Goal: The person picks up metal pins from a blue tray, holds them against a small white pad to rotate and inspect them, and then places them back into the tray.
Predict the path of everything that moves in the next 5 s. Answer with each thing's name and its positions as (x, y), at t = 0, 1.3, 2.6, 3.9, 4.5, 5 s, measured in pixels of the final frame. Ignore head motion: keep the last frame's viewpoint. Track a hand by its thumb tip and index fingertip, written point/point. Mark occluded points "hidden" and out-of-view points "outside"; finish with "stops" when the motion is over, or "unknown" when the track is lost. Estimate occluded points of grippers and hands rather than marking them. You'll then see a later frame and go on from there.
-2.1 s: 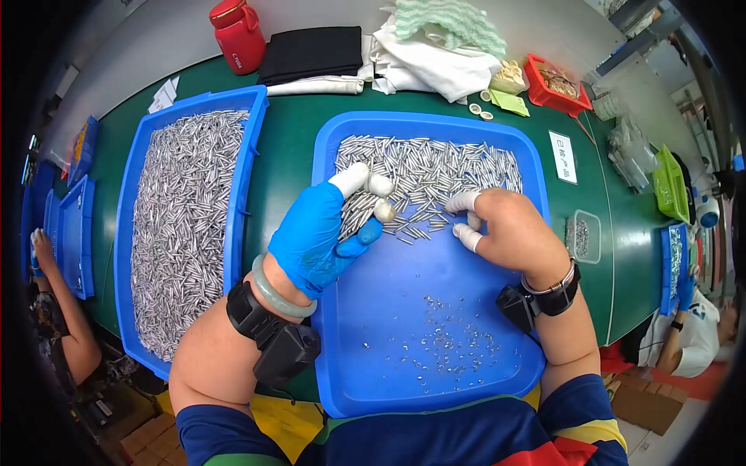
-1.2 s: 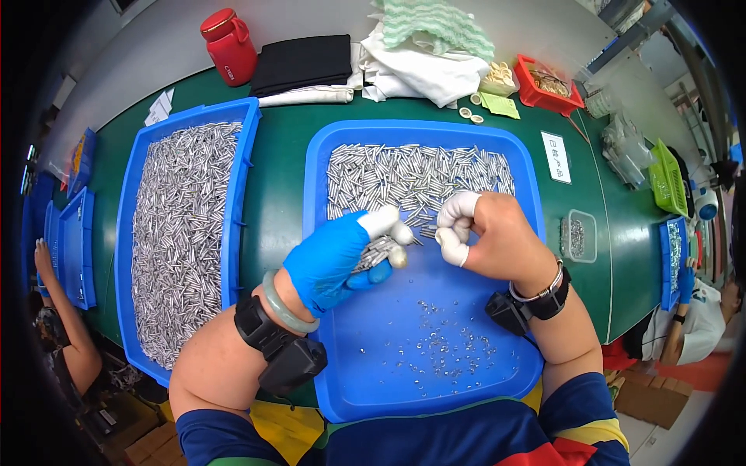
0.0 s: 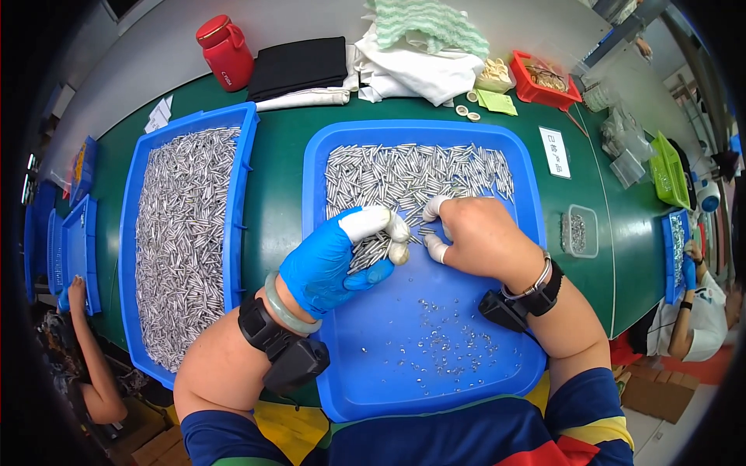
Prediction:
bunch of silver metal pins: (369, 250) (391, 263) (373, 247) (377, 248) (376, 250) (387, 256)
left hand: (380, 215)/(402, 233) (398, 220)/(418, 251) (373, 204)/(403, 230) (381, 206)/(406, 235) (381, 209)/(406, 234) (386, 210)/(415, 239)
right hand: (436, 237)/(440, 224) (421, 262)/(421, 251) (454, 230)/(459, 219) (457, 206)/(459, 195) (449, 225)/(451, 217) (425, 247)/(420, 235)

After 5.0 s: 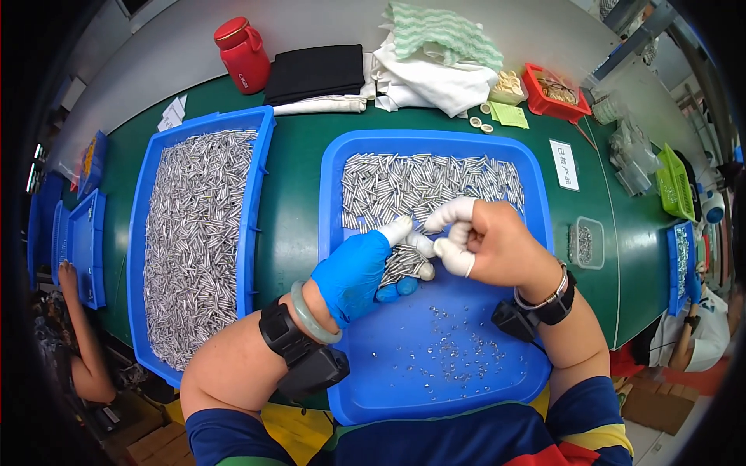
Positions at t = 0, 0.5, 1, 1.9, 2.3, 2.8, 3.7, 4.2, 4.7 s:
bunch of silver metal pins: (401, 263) (401, 264) (390, 245) (385, 247) (386, 250) (389, 250) (379, 245) (378, 245) (384, 250)
left hand: (401, 218)/(428, 248) (400, 213)/(431, 253) (382, 196)/(415, 227) (380, 200)/(408, 227) (384, 207)/(410, 232) (388, 210)/(413, 234) (383, 204)/(408, 229) (377, 203)/(402, 225) (388, 210)/(411, 232)
right hand: (439, 255)/(434, 243) (460, 231)/(452, 218) (459, 232)/(454, 219) (453, 242)/(456, 235) (456, 244)/(459, 237) (450, 251)/(452, 243) (454, 236)/(452, 222) (445, 250)/(447, 239) (452, 255)/(454, 246)

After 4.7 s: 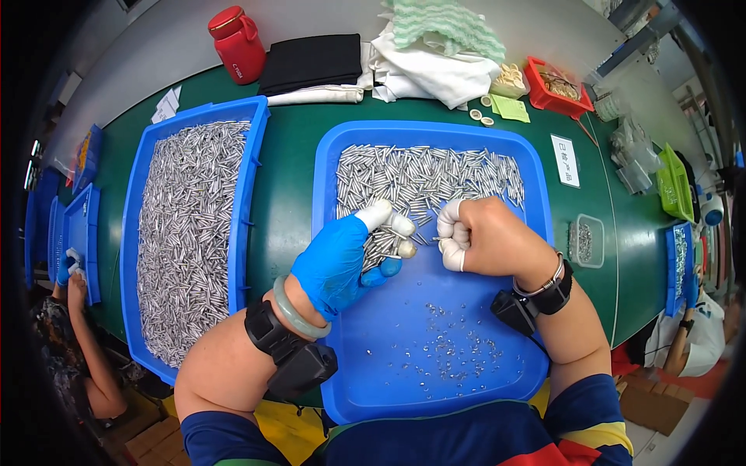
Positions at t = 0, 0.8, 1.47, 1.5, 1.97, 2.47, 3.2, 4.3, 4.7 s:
bunch of silver metal pins: (380, 246) (368, 233) (374, 239) (374, 239) (379, 243) (389, 252) (376, 238) (384, 247) (379, 244)
left hand: (384, 205)/(407, 228) (364, 191)/(387, 212) (373, 195)/(395, 216) (374, 196)/(396, 219) (380, 202)/(400, 219) (391, 213)/(410, 234) (373, 198)/(393, 217) (386, 206)/(407, 227) (382, 207)/(403, 227)
right hand: (450, 252)/(452, 242) (433, 249)/(436, 232) (445, 244)/(446, 237) (447, 245)/(447, 238) (445, 245)/(447, 237) (436, 243)/(433, 232) (436, 231)/(437, 221) (443, 247)/(450, 236) (442, 225)/(435, 210)

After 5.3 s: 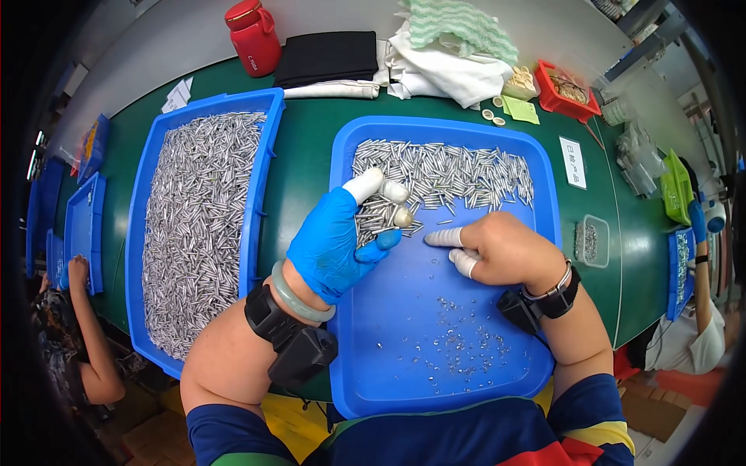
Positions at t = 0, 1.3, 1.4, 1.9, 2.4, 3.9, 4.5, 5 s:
bunch of silver metal pins: (375, 218) (374, 210) (374, 210) (375, 213) (397, 233) (354, 187) (371, 200) (363, 199)
left hand: (372, 177)/(391, 190) (365, 166)/(388, 183) (365, 166)/(388, 182) (369, 172)/(391, 182) (396, 191)/(416, 210) (344, 147)/(364, 159) (365, 160)/(386, 170) (337, 146)/(381, 169)
right hand: (461, 259)/(439, 247) (421, 239)/(427, 221) (418, 242)/(427, 226) (432, 254)/(434, 243) (431, 245)/(434, 230) (407, 231)/(418, 227) (410, 211)/(405, 206) (400, 250)/(405, 243)

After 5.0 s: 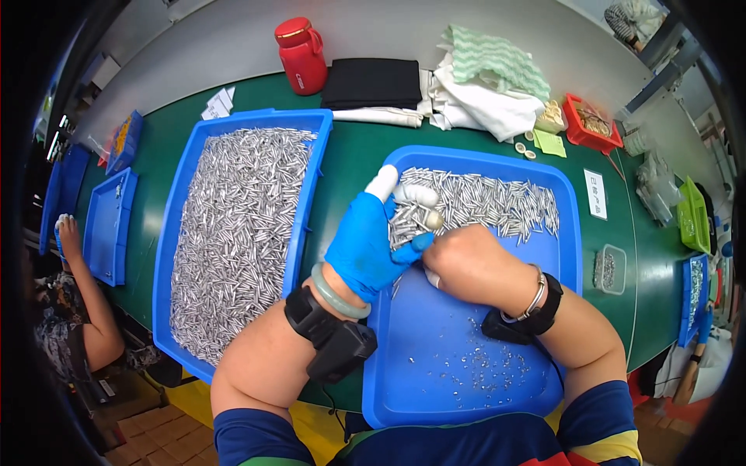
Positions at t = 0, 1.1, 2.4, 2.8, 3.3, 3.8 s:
bunch of silver metal pins: (408, 223) (416, 230) (181, 221) hidden hidden hidden
left hand: (386, 171)/(426, 196) (395, 176)/(435, 210) (159, 186)/(182, 190) (333, 186)/(335, 168) (360, 194)/(357, 187) (220, 221)/(224, 211)
right hand: (435, 271)/(439, 264) (464, 278)/(464, 271) (462, 217)/(455, 209) (458, 222)/(452, 214) (459, 234)/(452, 225) (433, 258)/(426, 247)

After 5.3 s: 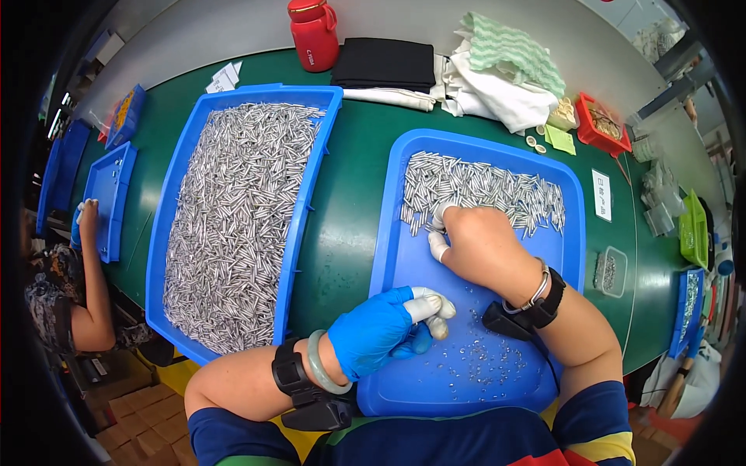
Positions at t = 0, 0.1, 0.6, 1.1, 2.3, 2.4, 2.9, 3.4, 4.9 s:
left hand: (433, 300)/(450, 315) (435, 300)/(451, 314) (444, 307)/(460, 316) (442, 302)/(460, 311) (436, 293)/(457, 304) (435, 293)/(457, 304) (436, 293)/(457, 304) (424, 279)/(451, 292) (421, 282)/(447, 297)
right hand: (438, 239)/(449, 228) (438, 240)/(451, 233) (443, 239)/(450, 231) (447, 241)/(450, 232) (430, 230)/(426, 221) (429, 231)/(427, 222) (433, 227)/(429, 221) (447, 265)/(436, 254) (460, 275)/(452, 265)

